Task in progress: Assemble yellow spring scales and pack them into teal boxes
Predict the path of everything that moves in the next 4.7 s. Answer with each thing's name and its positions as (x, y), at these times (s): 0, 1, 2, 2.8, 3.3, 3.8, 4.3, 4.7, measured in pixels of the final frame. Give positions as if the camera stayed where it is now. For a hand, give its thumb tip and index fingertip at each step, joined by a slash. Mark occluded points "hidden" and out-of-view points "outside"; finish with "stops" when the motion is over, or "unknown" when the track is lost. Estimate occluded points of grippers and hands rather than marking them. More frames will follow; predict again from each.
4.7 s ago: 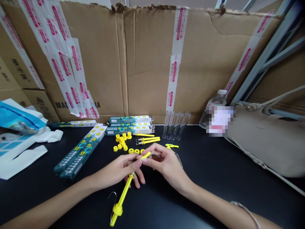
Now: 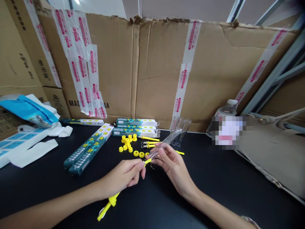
yellow spring scale rod with spring and hook: (123, 188) (128, 183) (134, 175) (140, 168) (152, 154) (154, 152) (155, 156) (158, 154)
clear plastic tube: (166, 142) (160, 150) (156, 156) (166, 148) (180, 140) (183, 138) (172, 140) (164, 148)
left hand: (146, 161)/(143, 177) (144, 164)/(147, 162) (151, 183)/(140, 151) (141, 156)/(138, 156) (142, 173)/(145, 163) (144, 168)/(147, 163) (144, 174)/(149, 164) (146, 175)/(146, 161)
right hand: (160, 148)/(156, 146) (151, 157)/(146, 155) (145, 171)/(146, 160) (149, 163)/(154, 153) (162, 148)/(166, 141) (163, 147)/(167, 141) (160, 151)/(160, 144) (153, 163)/(153, 154)

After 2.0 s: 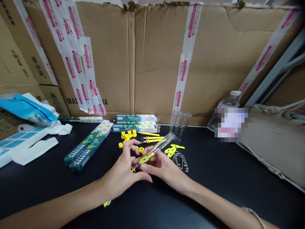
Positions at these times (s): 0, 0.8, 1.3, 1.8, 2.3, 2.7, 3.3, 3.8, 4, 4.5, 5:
yellow spring scale rod with spring and hook: (133, 170) (139, 163) (151, 149) (154, 147) (154, 151) (157, 149) (158, 148) (157, 147) (157, 147) (155, 149) (156, 144)
clear plastic tube: (155, 150) (165, 143) (179, 134) (182, 131) (171, 134) (163, 143) (161, 146) (160, 144) (159, 145) (156, 146) (157, 142)
left hand: (150, 177)/(139, 146) (140, 151)/(137, 151) (141, 167)/(144, 158) (144, 163)/(146, 158) (144, 169)/(148, 159) (145, 170)/(146, 156) (144, 165)/(142, 168) (145, 166)/(144, 172) (142, 163)/(142, 172) (137, 164)/(140, 175) (143, 165)/(143, 175)
right hand: (143, 166)/(145, 155) (148, 157)/(152, 148) (160, 143)/(166, 135) (162, 142)/(166, 135) (159, 146)/(159, 138) (151, 158)/(152, 148) (148, 159)/(148, 154) (150, 156)/(150, 146) (147, 158)/(150, 150) (142, 159)/(146, 153) (145, 156)/(147, 151)

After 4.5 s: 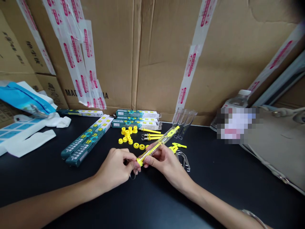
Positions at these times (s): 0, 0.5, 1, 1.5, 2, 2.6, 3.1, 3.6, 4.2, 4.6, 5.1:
yellow spring scale rod with spring and hook: (156, 147) (159, 142) (159, 143) (159, 146) (160, 145) (154, 152) (150, 155) (148, 154) (150, 153) (142, 149) (141, 153)
clear plastic tube: (158, 144) (160, 140) (161, 141) (161, 143) (163, 143) (158, 149) (154, 150) (151, 150) (154, 149) (144, 148) (142, 153)
left hand: (137, 162)/(140, 172) (143, 163)/(143, 173) (147, 167)/(142, 175) (144, 166)/(141, 177) (148, 165)/(138, 168) (143, 154)/(131, 165) (144, 157)/(146, 153) (148, 161)/(153, 148) (148, 156)/(152, 155) (142, 153)/(145, 151) (144, 156)/(144, 150)
right hand: (144, 158)/(147, 151) (147, 154)/(148, 148) (146, 156)/(147, 150) (145, 155)/(147, 151) (150, 152)/(150, 146) (143, 162)/(144, 154) (143, 160)/(142, 157) (138, 167)/(138, 164) (136, 171)/(136, 159) (149, 160)/(152, 141) (158, 149)/(155, 141)

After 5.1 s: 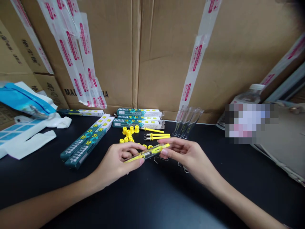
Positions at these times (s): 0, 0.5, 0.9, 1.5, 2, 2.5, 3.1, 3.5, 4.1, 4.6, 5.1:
yellow spring scale rod with spring and hook: (142, 155) (140, 156) (141, 155) (141, 155) (141, 155) (140, 151) (140, 156) (141, 154) (139, 148) (140, 153) (140, 155)
clear plastic tube: (144, 155) (141, 156) (142, 155) (141, 155) (141, 155) (140, 151) (141, 156) (142, 154) (140, 147) (141, 152) (142, 155)
yellow plastic end cap: (137, 128) (137, 128) (137, 128) (137, 128) (137, 128) (137, 128) (136, 128) (143, 124) (171, 137) (168, 143) (167, 146)
left hand: (146, 158)/(146, 151) (140, 165)/(144, 153) (141, 152)/(140, 151) (143, 158)/(147, 144) (144, 159)/(147, 150) (143, 155)/(146, 146) (143, 160)/(147, 151) (143, 159)/(148, 150) (141, 152)/(143, 142) (142, 156)/(146, 147) (141, 159)/(147, 151)
right hand: (161, 151)/(158, 142) (158, 156)/(159, 147) (156, 157)/(159, 149) (156, 155)/(159, 149) (154, 156)/(165, 156) (160, 150)/(161, 148) (138, 132)/(138, 125) (141, 125)/(143, 123) (169, 140)/(168, 134) (167, 147)/(164, 140) (168, 149)/(162, 138)

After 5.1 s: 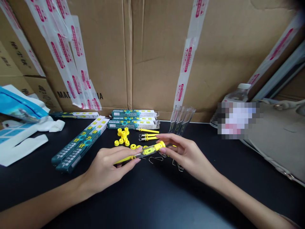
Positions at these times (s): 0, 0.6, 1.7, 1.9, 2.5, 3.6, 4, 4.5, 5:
yellow spring scale rod with spring and hook: (134, 156) (134, 159) (134, 157) (133, 157) (132, 152) (122, 143) (124, 145) (126, 147) (131, 155)
clear plastic tube: (136, 156) (136, 158) (135, 157) (134, 157) (133, 152) (123, 141) (125, 144) (127, 146) (132, 154)
yellow plastic end cap: (160, 146) (157, 150) (152, 149) (152, 149) (151, 141) (136, 126) (139, 129) (143, 132) (151, 144)
yellow plastic ring nut: (116, 143) (116, 143) (116, 143) (116, 143) (116, 143) hidden hidden (134, 167) (159, 142)
left hand: (135, 160)/(141, 152) (136, 162)/(142, 155) (138, 160)/(142, 151) (138, 159)/(142, 151) (137, 156)/(141, 145) (127, 141)/(128, 133) (129, 145)/(131, 136) (131, 148)/(133, 139) (135, 158)/(138, 148)
right hand: (161, 149)/(156, 139) (158, 153)/(154, 146) (158, 152)/(154, 143) (157, 152)/(155, 147) (158, 150)/(156, 137) (125, 145)/(122, 148) (125, 147)/(121, 150) (139, 167)/(133, 166) (162, 143)/(157, 138)

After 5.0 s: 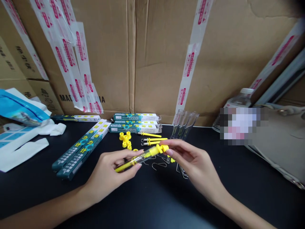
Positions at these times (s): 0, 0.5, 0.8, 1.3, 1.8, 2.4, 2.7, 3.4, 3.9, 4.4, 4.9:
yellow spring scale rod with spring and hook: (134, 161) (136, 164) (136, 166) (137, 166) (136, 167) (137, 168) (136, 167) (135, 164) stops
clear plastic tube: (135, 160) (137, 163) (138, 165) (138, 165) (138, 166) (138, 167) (138, 166) (137, 163) stops
yellow plastic end cap: (155, 150) (158, 154) (159, 157) (159, 157) (159, 158) (158, 159) (157, 160) (154, 154) stops
yellow plastic ring nut: (164, 149) (165, 151) (166, 155) (167, 155) (166, 156) (167, 158) (166, 157) (163, 151) stops
left hand: (139, 164)/(142, 153) (140, 167)/(143, 158) (140, 169)/(147, 159) (139, 169)/(147, 159) (140, 169)/(148, 158) (139, 170)/(148, 159) (139, 169)/(147, 160) (138, 166)/(146, 155) stops
right hand: (167, 149)/(161, 144) (166, 152)/(162, 145) (167, 149)/(167, 159) (168, 150)/(163, 148) (166, 153)/(163, 157) (164, 163)/(161, 156) (162, 164)/(158, 156) (161, 157)/(159, 142) (161, 157)/(158, 147) (161, 157)/(157, 150) (163, 155)/(160, 142)

